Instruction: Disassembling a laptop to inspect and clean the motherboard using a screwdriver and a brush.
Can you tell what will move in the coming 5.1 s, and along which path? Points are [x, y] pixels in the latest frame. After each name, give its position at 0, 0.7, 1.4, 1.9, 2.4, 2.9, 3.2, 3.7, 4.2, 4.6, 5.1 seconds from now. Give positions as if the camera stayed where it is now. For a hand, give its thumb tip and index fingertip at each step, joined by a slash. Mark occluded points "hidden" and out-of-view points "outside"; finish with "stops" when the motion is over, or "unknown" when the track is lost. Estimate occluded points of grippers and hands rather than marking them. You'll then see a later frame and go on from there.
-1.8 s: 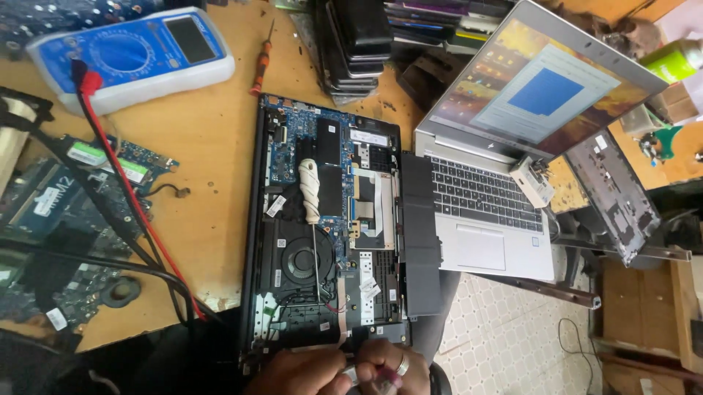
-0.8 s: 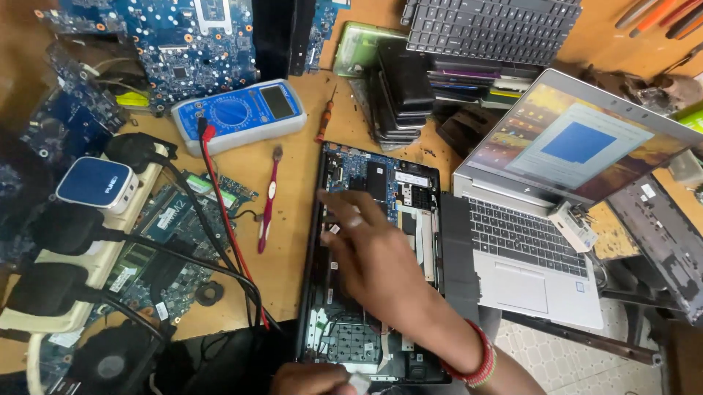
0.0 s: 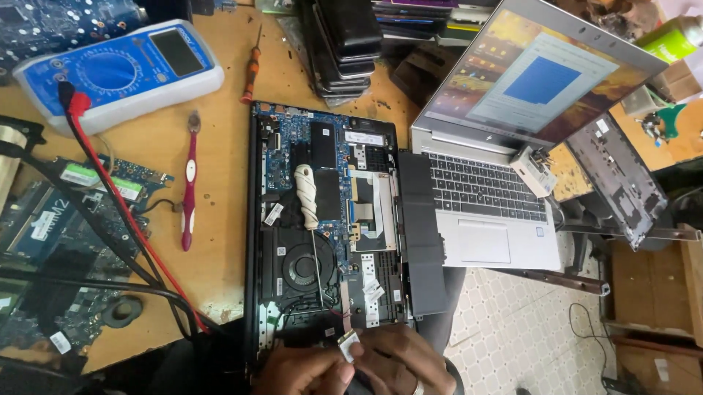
screwdriver with white wrapped handle: [311, 222] [311, 222] [311, 222] [311, 222] [311, 222] [308, 217] [318, 206] [447, 246] [443, 297] [447, 304] [449, 316]
small wireless card with white label: [349, 347] [352, 284] stops
left hand: [348, 365]/[363, 354] [333, 345]/[343, 323] [339, 353]/[350, 332] [340, 351]/[352, 333] [340, 364]/[349, 356] [333, 375]/outside [329, 376]/outside [356, 350]/[343, 313] [351, 344]/[342, 325] [347, 331]/[341, 326] [357, 327]/[345, 312]
right hand: [349, 357]/[349, 344] [357, 297]/[355, 290] [353, 291]/[352, 266] [351, 289]/[348, 271] [362, 286]/[358, 264] [310, 249]/[328, 266] [325, 236]/[329, 252] [403, 273]/[401, 266] [397, 295]/[394, 290] [397, 298]/[399, 296] [395, 317]/[399, 314]

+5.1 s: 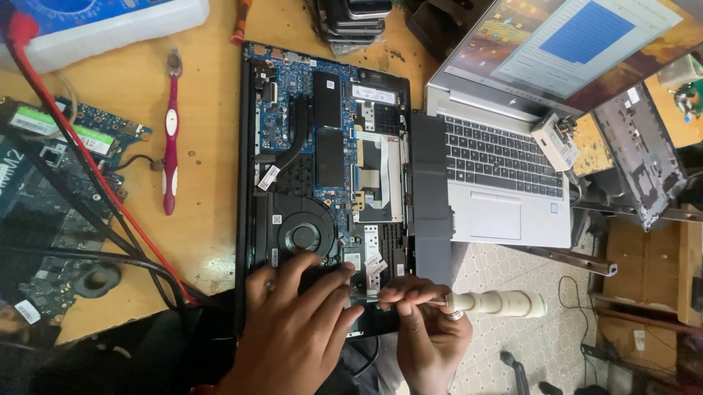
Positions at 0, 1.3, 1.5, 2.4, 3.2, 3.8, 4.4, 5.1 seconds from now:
screwdriver with white wrapped handle: [459, 302] [456, 317] [454, 316] [440, 310] [422, 295] [411, 270] [390, 270] [431, 293]
left hand: [359, 310]/[346, 293] [348, 299]/[349, 296] [350, 304]/[349, 293] [359, 308]/[348, 300] [355, 307]/[348, 299] [364, 298]/[359, 292] [357, 296]/[356, 292] [362, 307]/[352, 289]
right hand: [402, 302]/[407, 299] [399, 312]/[403, 310] [397, 311]/[399, 311] [394, 291]/[393, 292] [373, 284]/[372, 264] [368, 270]/[373, 273] [373, 272]/[373, 268] [379, 278]/[376, 276]

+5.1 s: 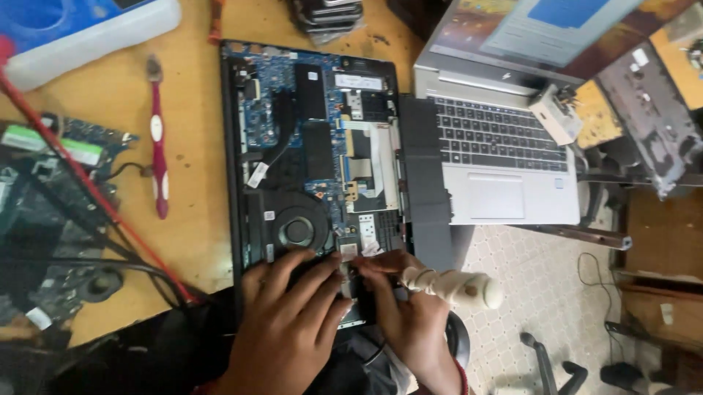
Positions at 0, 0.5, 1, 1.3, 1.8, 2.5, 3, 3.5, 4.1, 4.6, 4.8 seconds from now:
screwdriver with white wrapped handle: [420, 280] [466, 290] [454, 282] [455, 280] [441, 279] [444, 283] [437, 283] [437, 281] stops
left hand: [349, 298]/[339, 281] [342, 288]/[338, 286] [352, 281]/[343, 282] [349, 274]/[342, 277] [346, 275]/[343, 276] [339, 274]/[332, 278] [332, 279]/[329, 279] [339, 274]/[330, 274] stops
right hand: [366, 268]/[362, 266] [397, 274]/[396, 267] [407, 269]/[394, 266] [407, 269]/[395, 265] [389, 274]/[384, 268] [388, 275]/[385, 268] [385, 272]/[380, 263] [386, 271]/[379, 262] [386, 269]/[378, 263] stops

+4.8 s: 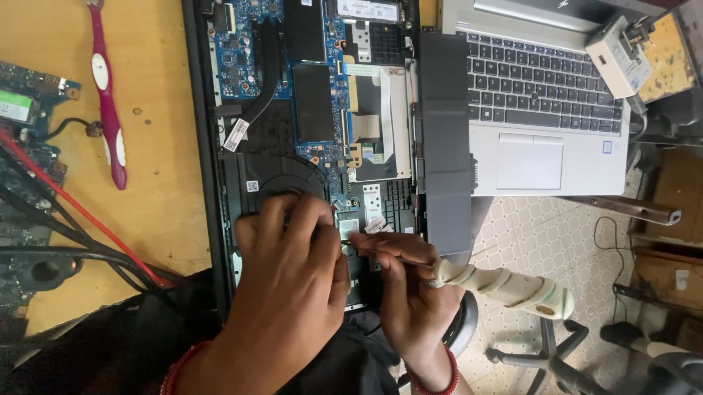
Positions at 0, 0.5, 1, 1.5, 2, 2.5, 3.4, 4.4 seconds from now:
screwdriver with white wrapped handle: [453, 273] [456, 272] [457, 269] [484, 272] [488, 270] [465, 273] stops
left hand: [336, 257]/[328, 257] [340, 257]/[328, 260] [340, 259]/[333, 261] [352, 265]/[345, 275] [342, 253]/[338, 271] [339, 246]/[332, 264] [339, 246]/[332, 258] [338, 243]/[332, 257]
right hand: [390, 254]/[380, 250] [388, 250]/[381, 248] [392, 254]/[383, 247] [417, 257]/[411, 248] [420, 255]/[413, 249] [400, 255]/[395, 246] stops

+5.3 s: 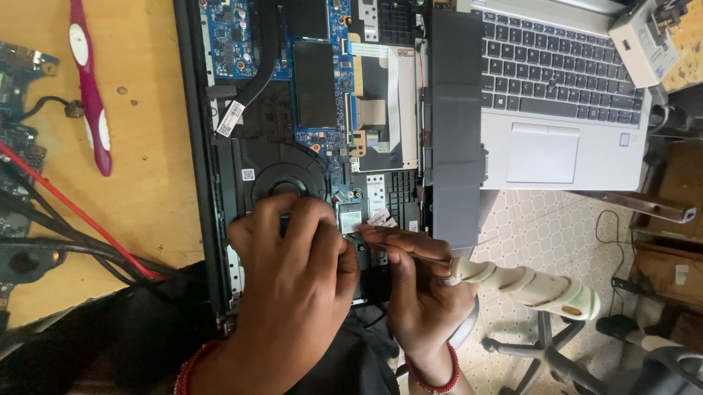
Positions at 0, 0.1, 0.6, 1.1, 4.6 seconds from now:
screwdriver with white wrapped handle: [470, 271] [471, 271] [467, 274] [489, 265] [430, 126]
beige chip programmer box with cable: [644, 45] [644, 45] [644, 45] [644, 45] [698, 230]
left hand: [339, 240]/[332, 254] [338, 240]/[331, 254] [339, 239]/[331, 254] [358, 277]/[347, 263] unknown
right hand: [399, 251]/[392, 243] [398, 250]/[393, 243] [391, 249]/[385, 243] [426, 263]/[409, 246] [690, 251]/outside

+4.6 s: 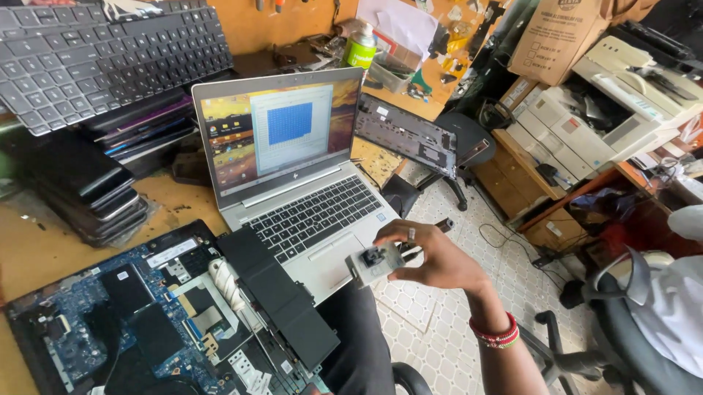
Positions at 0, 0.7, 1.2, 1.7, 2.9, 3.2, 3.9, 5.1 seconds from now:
beige chip programmer box with cable: [375, 263] outside outside outside outside outside outside outside
thin black tweezers: hidden hidden [375, 150] [369, 157] outside outside outside outside
right hand: [388, 271]/[377, 239] outside/[367, 392] [377, 148]/[370, 148] [380, 164]/[373, 163] outside outside outside outside/[257, 390]

